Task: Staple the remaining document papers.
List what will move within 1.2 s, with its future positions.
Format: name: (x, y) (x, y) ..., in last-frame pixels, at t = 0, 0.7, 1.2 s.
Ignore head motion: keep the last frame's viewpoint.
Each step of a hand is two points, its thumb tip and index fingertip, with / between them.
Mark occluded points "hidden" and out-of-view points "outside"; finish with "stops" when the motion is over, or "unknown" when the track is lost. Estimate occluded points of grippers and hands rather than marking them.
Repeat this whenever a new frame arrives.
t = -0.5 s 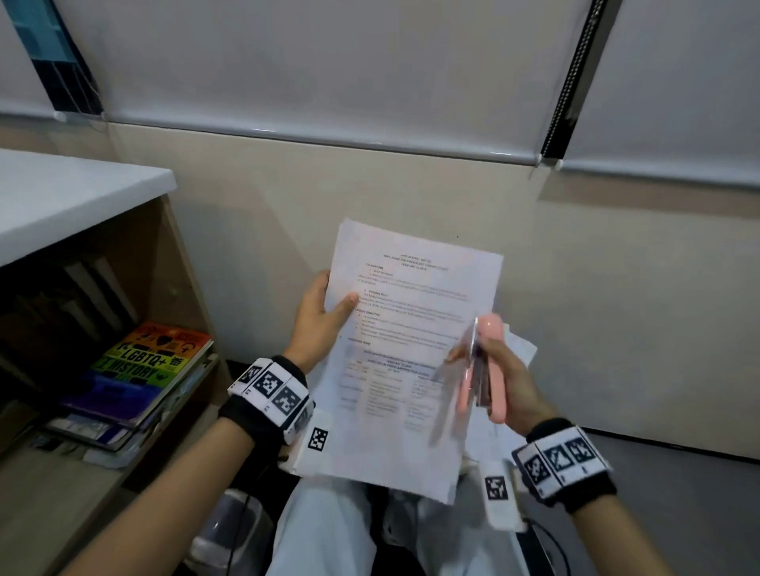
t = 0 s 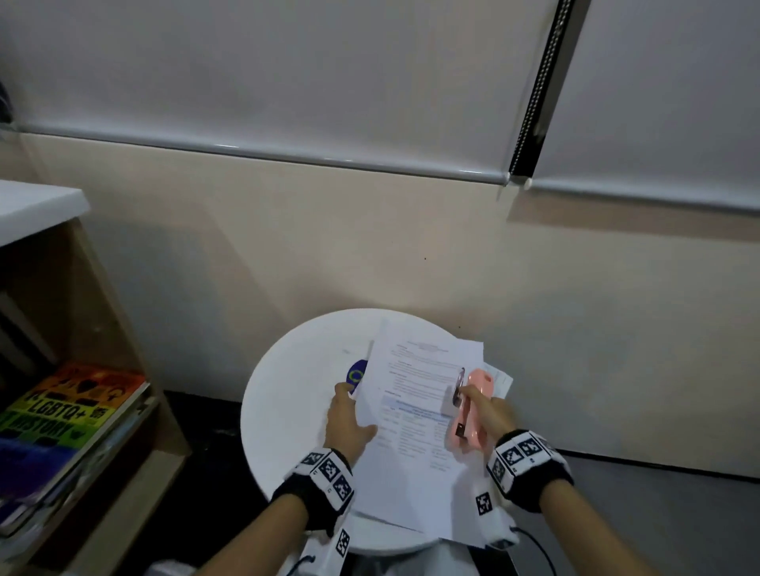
printed white document papers: (416, 428) (368, 430) (356, 426)
pink stapler: (474, 407) (426, 401) (394, 395)
left hand: (379, 428)/(358, 392) (344, 435)/(299, 411) (335, 437)/(293, 409)
right hand: (459, 385)/(463, 409) (407, 383)/(415, 400) (378, 388)/(411, 385)

